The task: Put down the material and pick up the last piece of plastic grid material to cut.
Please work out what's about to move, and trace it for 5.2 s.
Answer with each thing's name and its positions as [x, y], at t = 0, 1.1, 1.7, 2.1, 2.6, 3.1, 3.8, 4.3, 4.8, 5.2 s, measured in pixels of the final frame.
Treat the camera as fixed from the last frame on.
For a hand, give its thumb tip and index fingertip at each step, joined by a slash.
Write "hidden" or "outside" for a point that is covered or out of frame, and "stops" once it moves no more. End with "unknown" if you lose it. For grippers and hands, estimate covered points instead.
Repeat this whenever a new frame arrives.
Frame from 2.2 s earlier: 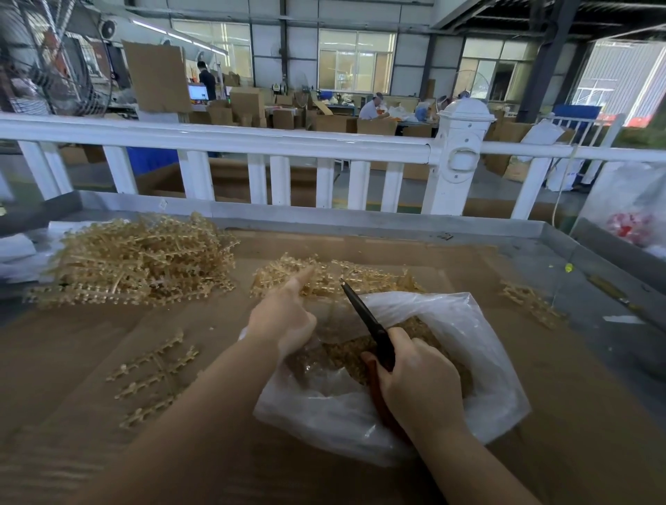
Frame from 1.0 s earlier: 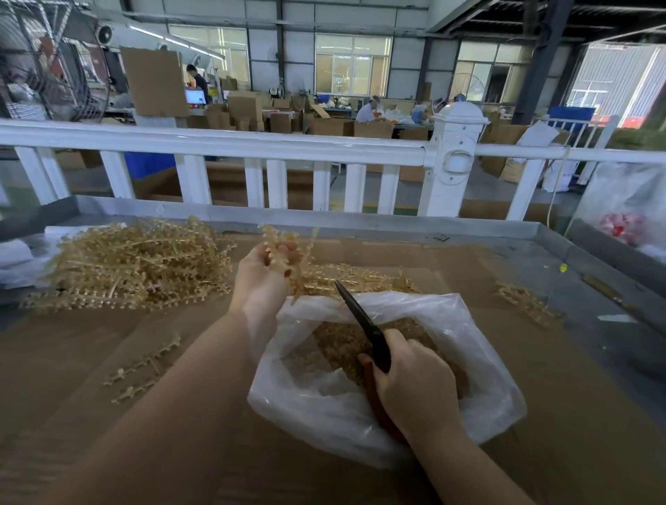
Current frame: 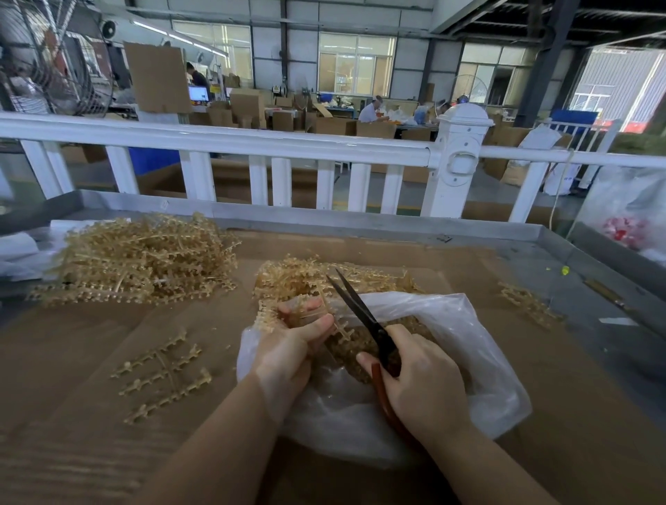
black scissors with red handles: [382, 342] [378, 353] [376, 353] [376, 354] [372, 353] [371, 355] [366, 349] [381, 344] [398, 344] [388, 352]
golden plastic grid piece: [302, 312] [302, 314] [303, 315] [303, 317] [307, 318] [309, 318] [306, 318] [321, 322] [314, 329] [328, 321]
left hand: [333, 323]/[328, 306] [328, 321]/[328, 310] [331, 324]/[331, 312] [332, 326]/[330, 313] [336, 333]/[318, 316] [334, 334]/[316, 316] [336, 331]/[329, 328] [302, 308]/[317, 301] [279, 292]/[321, 298] [348, 328]/[349, 314]
right hand: [358, 354]/[376, 345] [352, 366]/[366, 357] [351, 364]/[370, 357] [351, 368]/[372, 360] [348, 362]/[367, 353] [347, 363]/[364, 351] [348, 351]/[361, 345] [358, 351]/[378, 352] [378, 349]/[393, 348] [367, 360]/[380, 357]

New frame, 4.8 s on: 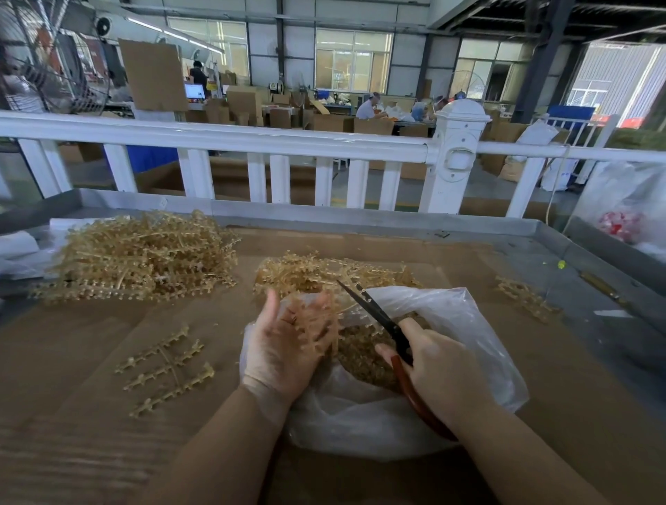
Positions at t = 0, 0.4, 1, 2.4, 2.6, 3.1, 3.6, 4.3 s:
black scissors with red handles: [398, 336] [387, 344] [385, 342] [380, 343] [381, 342] [381, 339] [382, 339] [376, 344]
golden plastic grid piece: [314, 323] [328, 315] [326, 315] [329, 317] [330, 316] [327, 318] [311, 317] [313, 313]
left hand: [280, 287]/[321, 293] [348, 321]/[348, 308] [346, 317]/[335, 309] [351, 332]/[350, 324] [352, 333]/[350, 324] [357, 337]/[350, 324] [304, 297]/[328, 294] [321, 310]/[333, 304]
right hand: [377, 341]/[392, 340] [367, 352]/[380, 349] [362, 352]/[379, 349] [357, 352]/[377, 351] [358, 352]/[378, 351] [353, 341]/[375, 345] [358, 353]/[373, 351] [352, 360]/[369, 354]

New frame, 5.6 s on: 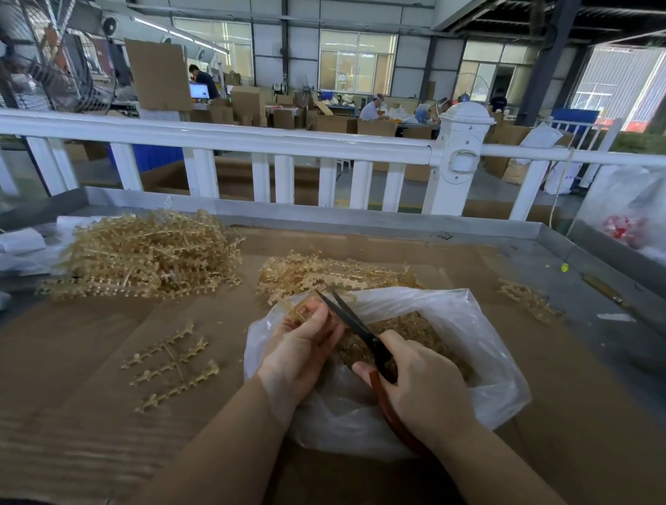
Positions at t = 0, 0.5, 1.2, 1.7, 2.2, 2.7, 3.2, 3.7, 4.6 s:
golden plastic grid piece: [317, 309] [320, 312] [322, 312] [322, 312] [324, 311] [323, 313] [324, 310] [336, 307] [338, 309]
left hand: [331, 308]/[326, 305] [336, 322]/[340, 310] [341, 327]/[344, 314] [340, 325]/[343, 312] [342, 325]/[346, 309] [345, 326]/[342, 314] [340, 317]/[341, 307] [343, 322]/[347, 315] [343, 324]/[347, 317]

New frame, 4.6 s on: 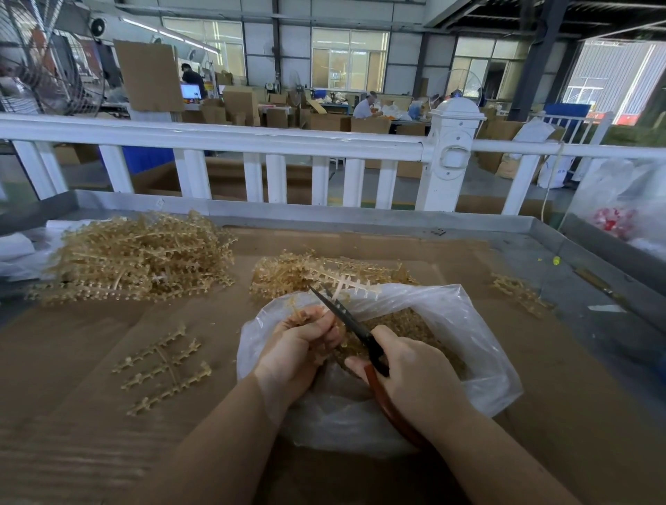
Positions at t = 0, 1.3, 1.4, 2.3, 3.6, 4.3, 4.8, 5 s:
black scissors with red handles: [371, 344] [375, 348] [375, 349] [371, 345] [369, 343] [371, 344] [373, 343] [387, 332]
golden plastic grid piece: [331, 306] [314, 305] [313, 305] [320, 315] [321, 311] [323, 311] [323, 312] [317, 315]
left hand: [336, 321]/[339, 315] [320, 310]/[325, 300] [318, 309]/[322, 299] [324, 318]/[336, 308] [329, 316]/[341, 310] [329, 319]/[338, 314] [329, 318]/[336, 316] [328, 316]/[330, 313]
right hand: [345, 359]/[370, 356] [354, 365]/[372, 357] [353, 366]/[371, 357] [347, 361]/[367, 351] [345, 355]/[362, 342] [347, 354]/[368, 350] [351, 351]/[368, 344] [359, 340]/[378, 346]

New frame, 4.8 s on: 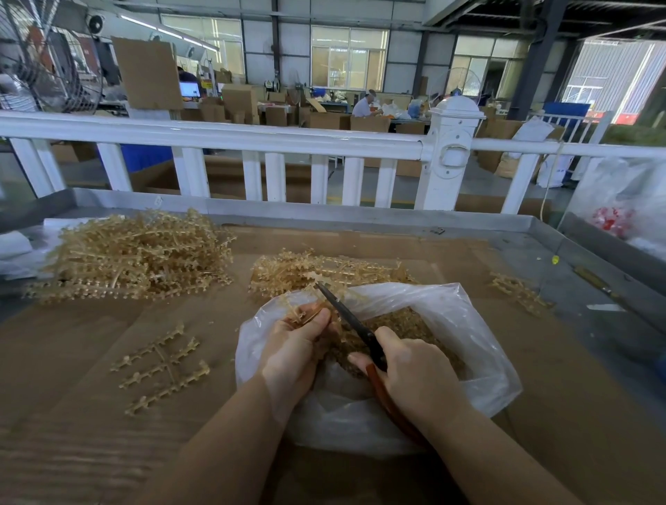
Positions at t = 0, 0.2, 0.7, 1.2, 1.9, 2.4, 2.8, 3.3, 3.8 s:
black scissors with red handles: [371, 343] [386, 331] [374, 339] [373, 341] [372, 343] [372, 344] [372, 343] [369, 344] [365, 344]
golden plastic grid piece: [322, 311] [315, 314] [315, 309] [316, 314] [320, 316] [324, 317] [323, 318] [331, 318] [330, 322]
left hand: [328, 317]/[335, 315] [326, 315]/[329, 312] [323, 307]/[332, 305] [315, 302]/[333, 303] [322, 309]/[332, 302] [324, 323]/[331, 311] [326, 312]/[332, 301] [331, 317]/[339, 313] [326, 312]/[329, 314]
right hand: [349, 350]/[367, 343] [358, 339]/[376, 345] [350, 352]/[367, 347] [348, 355]/[369, 353] [349, 356]/[364, 346] [350, 358]/[365, 348] [350, 359]/[366, 349] [344, 355]/[363, 343] [342, 352]/[359, 338]

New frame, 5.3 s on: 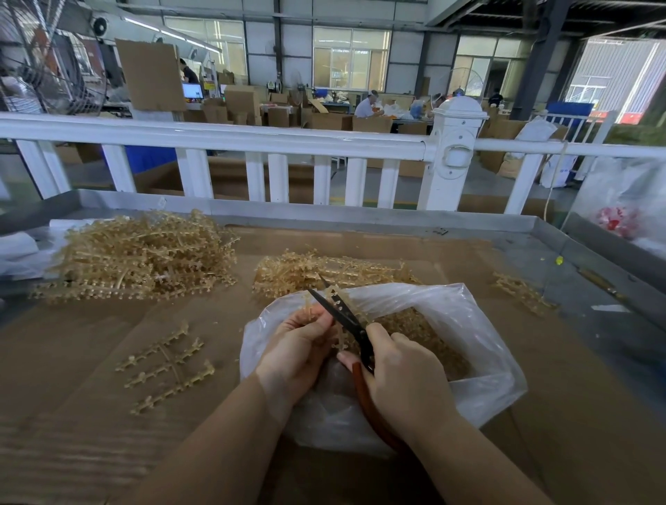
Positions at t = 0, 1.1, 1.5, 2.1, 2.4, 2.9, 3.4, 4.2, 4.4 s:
left hand: [332, 320]/[338, 312] [324, 307]/[336, 307] [341, 321]/[340, 307] [337, 320]/[343, 305] [328, 307]/[330, 312] [332, 313]/[332, 312] [324, 303]/[332, 307] [327, 310]/[333, 305] [330, 312]/[334, 308]
right hand: [339, 348]/[356, 337] [347, 360]/[367, 352] [351, 359]/[373, 357] [336, 342]/[355, 334] [338, 354]/[359, 351] [340, 360]/[366, 358] [337, 353]/[357, 349] [342, 341]/[360, 339] [337, 345]/[361, 343]

